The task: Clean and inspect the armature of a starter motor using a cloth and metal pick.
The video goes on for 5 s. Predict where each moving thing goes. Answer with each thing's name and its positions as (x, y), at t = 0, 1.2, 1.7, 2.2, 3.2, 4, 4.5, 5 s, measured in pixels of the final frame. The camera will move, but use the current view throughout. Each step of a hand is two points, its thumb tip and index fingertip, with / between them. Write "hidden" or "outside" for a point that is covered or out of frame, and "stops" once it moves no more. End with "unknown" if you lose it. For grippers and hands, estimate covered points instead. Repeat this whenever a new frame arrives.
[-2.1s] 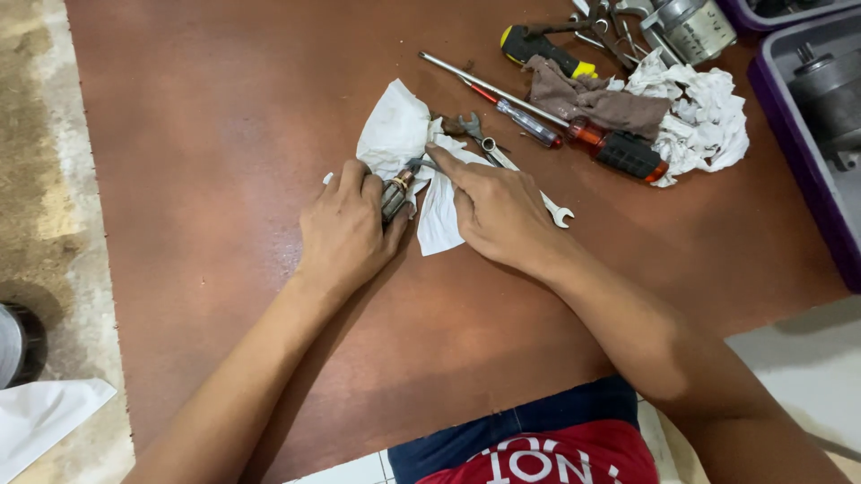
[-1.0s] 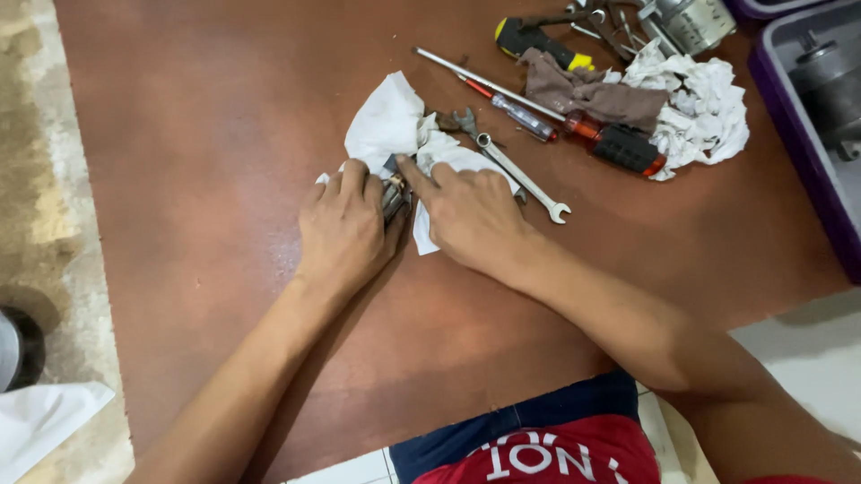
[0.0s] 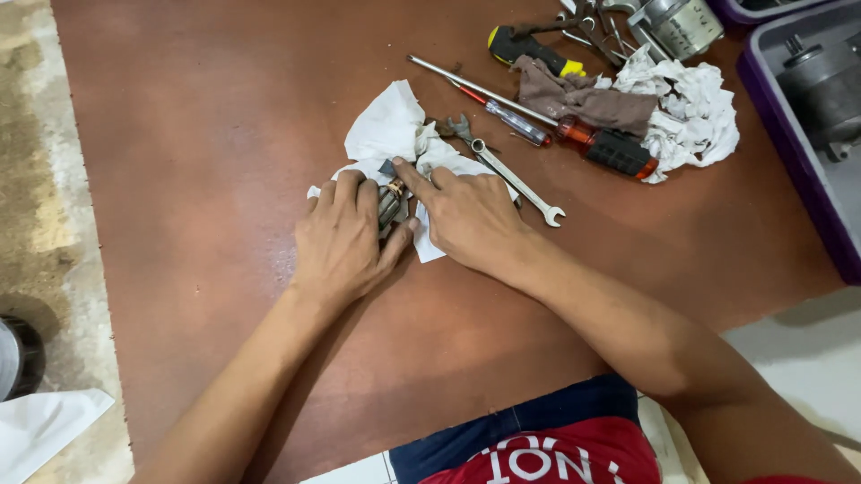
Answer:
left hand: (413, 230)/(368, 196) (389, 220)/(370, 179) (395, 214)/(373, 177) (394, 212)/(371, 179) (396, 213)/(371, 181) (395, 211)/(371, 179) (393, 214)/(374, 177) (391, 217)/(375, 177)

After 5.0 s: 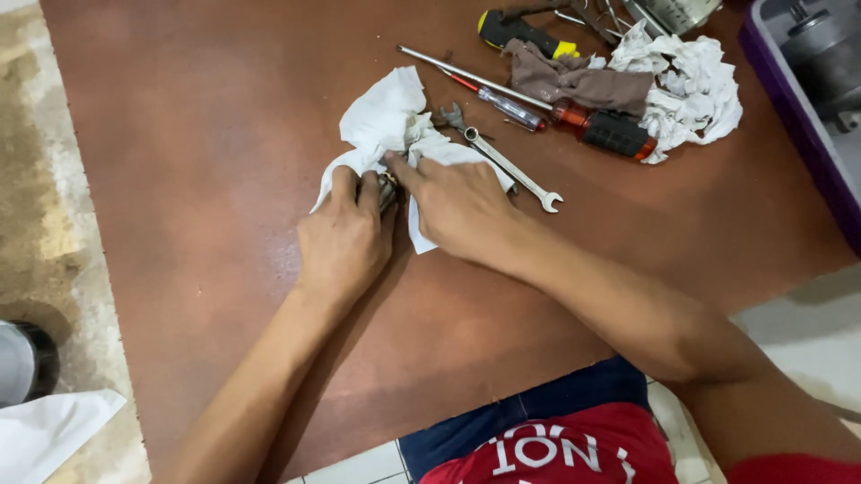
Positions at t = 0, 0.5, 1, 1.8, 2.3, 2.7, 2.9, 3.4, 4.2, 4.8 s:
right hand: (424, 192)/(393, 160) (424, 184)/(395, 157) (424, 191)/(396, 161) (424, 189)/(396, 160) (427, 192)/(394, 158) (430, 198)/(395, 158) (428, 204)/(401, 176) (426, 202)/(395, 167) (430, 191)/(401, 164) (425, 198)/(406, 169)

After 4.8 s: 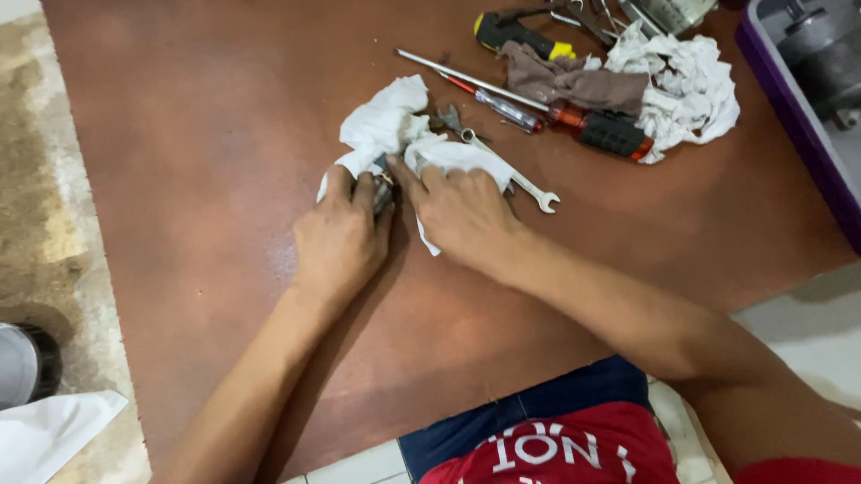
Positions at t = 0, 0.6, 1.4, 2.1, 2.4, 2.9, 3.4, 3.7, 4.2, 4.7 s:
starter motor armature: (382, 192) (385, 195) (390, 193) (390, 192) (391, 193) (393, 193) (378, 198) (373, 197) (363, 197) (344, 204)
flat metal pick: (383, 161) (386, 164) (387, 165) (388, 167) (387, 166) (384, 164) (381, 159) (385, 152) (392, 156) (402, 155)
torn white paper towel: (397, 137) (397, 137) (397, 137) (397, 137) (397, 137) (397, 137) (397, 137) (397, 137) (407, 129) (416, 133)
left hand: (389, 212)/(365, 178) (386, 220)/(370, 176) (385, 207)/(369, 180) (380, 206)/(374, 182) (377, 204)/(375, 182) (384, 206)/(376, 184) (402, 233)/(366, 178) (385, 214)/(364, 172) (372, 211)/(366, 170) (358, 223)/(349, 183)
right hand: (422, 197)/(404, 169) (429, 200)/(399, 166) (430, 194)/(394, 159) (432, 207)/(400, 167) (433, 197)/(399, 160) (429, 196)/(395, 158) (434, 195)/(393, 160) (437, 188)/(393, 145) (437, 189)/(404, 150) (442, 186)/(415, 146)

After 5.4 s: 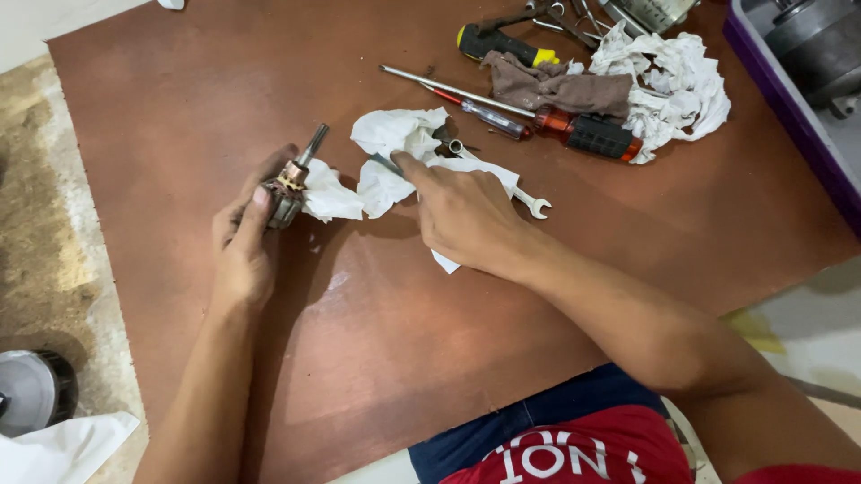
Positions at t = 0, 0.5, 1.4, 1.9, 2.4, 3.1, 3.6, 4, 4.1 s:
starter motor armature: (287, 194) (315, 203) (357, 218) (373, 235) stops
flat metal pick: (386, 164) (382, 199) (450, 153) (403, 214) (383, 202) (384, 176) (385, 202) stops
left hand: (263, 193)/(286, 152) (280, 193)/(319, 199) (367, 227)/(358, 208) (391, 253)/(369, 218) (391, 252)/(361, 228) (391, 243)/(359, 223) stops
right hand: (432, 194)/(402, 152) (396, 211)/(381, 193) (444, 159)/(425, 144) (411, 219)/(395, 204) (413, 237)/(388, 206) (420, 209)/(396, 175) (422, 230)/(389, 193) (417, 237)/(393, 208) (416, 239)/(394, 215)

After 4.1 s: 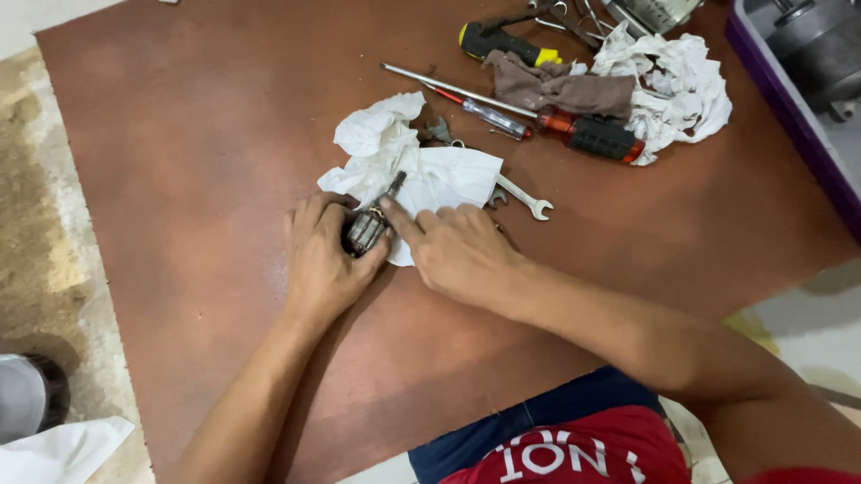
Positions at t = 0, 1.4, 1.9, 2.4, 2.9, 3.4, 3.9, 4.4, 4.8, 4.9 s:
starter motor armature: (367, 230) (370, 232) (372, 234) (373, 235) (376, 235) (378, 234) (379, 235) (379, 239) (384, 243) (391, 241)
left hand: (388, 239)/(358, 223) (394, 245)/(356, 226) (395, 248)/(357, 225) (393, 248)/(357, 226) (395, 246)/(359, 228) (398, 252)/(362, 226) (410, 261)/(363, 222) (409, 262)/(369, 207) (406, 257)/(369, 211) (408, 258)/(377, 225)
right hand: (416, 238)/(393, 213) (419, 235)/(388, 206) (427, 220)/(391, 182) (420, 228)/(388, 204) (418, 226)/(388, 206) (417, 221)/(388, 197) (435, 224)/(397, 195) (424, 235)/(391, 208) (428, 238)/(401, 212) (428, 238)/(402, 214)

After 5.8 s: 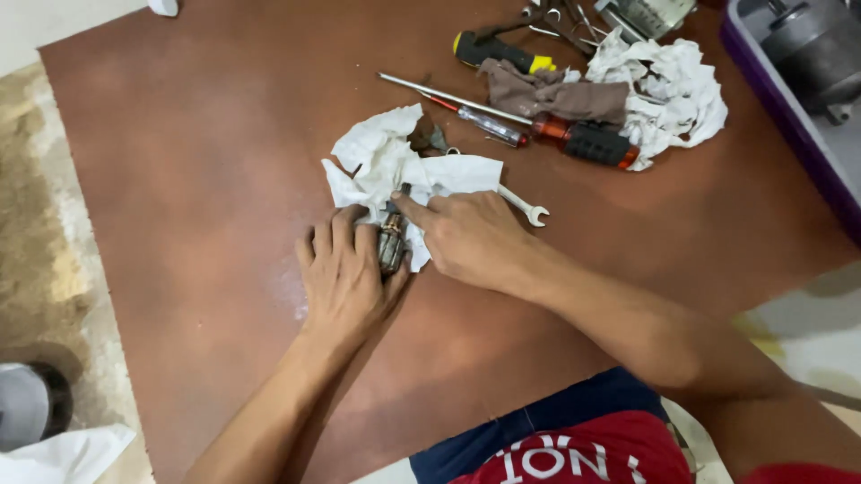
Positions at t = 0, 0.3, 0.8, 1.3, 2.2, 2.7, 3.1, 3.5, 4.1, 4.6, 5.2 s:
right hand: (429, 226)/(399, 200) (426, 235)/(401, 219) (439, 227)/(404, 196) (433, 244)/(395, 212) (430, 242)/(403, 217) (428, 245)/(404, 225) (442, 239)/(415, 206) (432, 243)/(404, 216) (426, 232)/(401, 209) (424, 231)/(400, 211) (427, 247)/(399, 224)

